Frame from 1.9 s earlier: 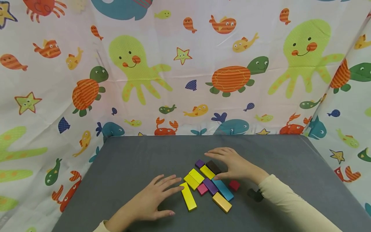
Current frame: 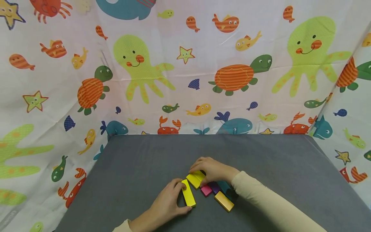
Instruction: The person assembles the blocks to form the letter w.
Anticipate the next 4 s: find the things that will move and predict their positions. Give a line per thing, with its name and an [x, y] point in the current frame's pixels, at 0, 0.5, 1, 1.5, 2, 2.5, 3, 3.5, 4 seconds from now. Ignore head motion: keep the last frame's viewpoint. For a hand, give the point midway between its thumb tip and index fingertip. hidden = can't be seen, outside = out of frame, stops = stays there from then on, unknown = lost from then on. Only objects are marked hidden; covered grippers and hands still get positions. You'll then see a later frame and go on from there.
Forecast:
long yellow block: [188, 193] [180, 197] [175, 202] stops
short yellow block: [194, 180] [192, 181] [191, 179] [189, 179] [181, 177] [175, 179] [173, 180] stops
left hand: [190, 197] [182, 201] [178, 206] [178, 207] [175, 214] stops
right hand: [195, 179] [193, 179] [193, 177] [191, 177] [183, 175] [177, 176] [175, 177] stops

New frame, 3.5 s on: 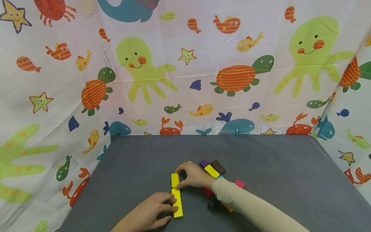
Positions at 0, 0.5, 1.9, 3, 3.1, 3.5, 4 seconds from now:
small pink block: [208, 192] [208, 192] [208, 192] [208, 192] [208, 192] [208, 192] [200, 202]
right hand: [177, 179] [176, 180] [209, 189] [210, 191] [210, 191] [209, 191] [202, 201]

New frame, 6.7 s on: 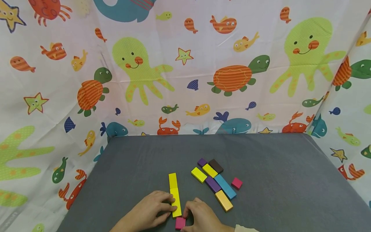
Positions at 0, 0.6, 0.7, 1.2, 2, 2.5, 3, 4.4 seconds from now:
right hand: [184, 222] [183, 222] [183, 222] [186, 209] [202, 169] [201, 169] [201, 171] [200, 172]

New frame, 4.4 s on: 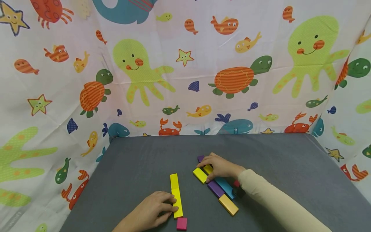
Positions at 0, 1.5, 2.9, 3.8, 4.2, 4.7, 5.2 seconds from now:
short yellow block: [201, 175] [195, 181] [192, 207] stops
right hand: [202, 173] [197, 180] [192, 210] [191, 211] unknown

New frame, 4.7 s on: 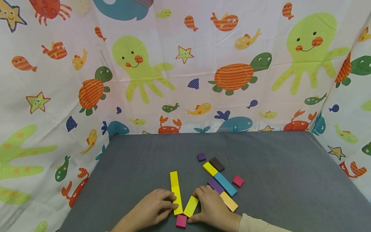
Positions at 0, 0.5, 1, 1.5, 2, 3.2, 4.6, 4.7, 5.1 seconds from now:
short yellow block: [210, 169] [210, 169] [210, 169] [210, 169] [210, 169] [208, 170] [199, 187] stops
right hand: [191, 208] [193, 203] [208, 176] [213, 166] [211, 168] [209, 168] [201, 189] stops

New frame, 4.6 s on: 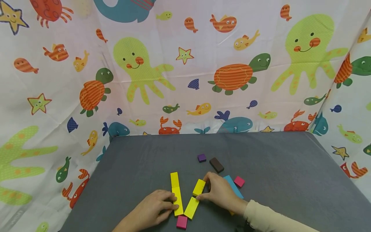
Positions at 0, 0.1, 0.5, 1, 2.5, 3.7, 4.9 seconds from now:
small purple block: [202, 158] [202, 158] [202, 158] [202, 158] [202, 158] [202, 158] [200, 166]
right hand: [201, 189] [200, 189] [199, 191] [200, 191] [206, 164] [205, 157] [204, 166]

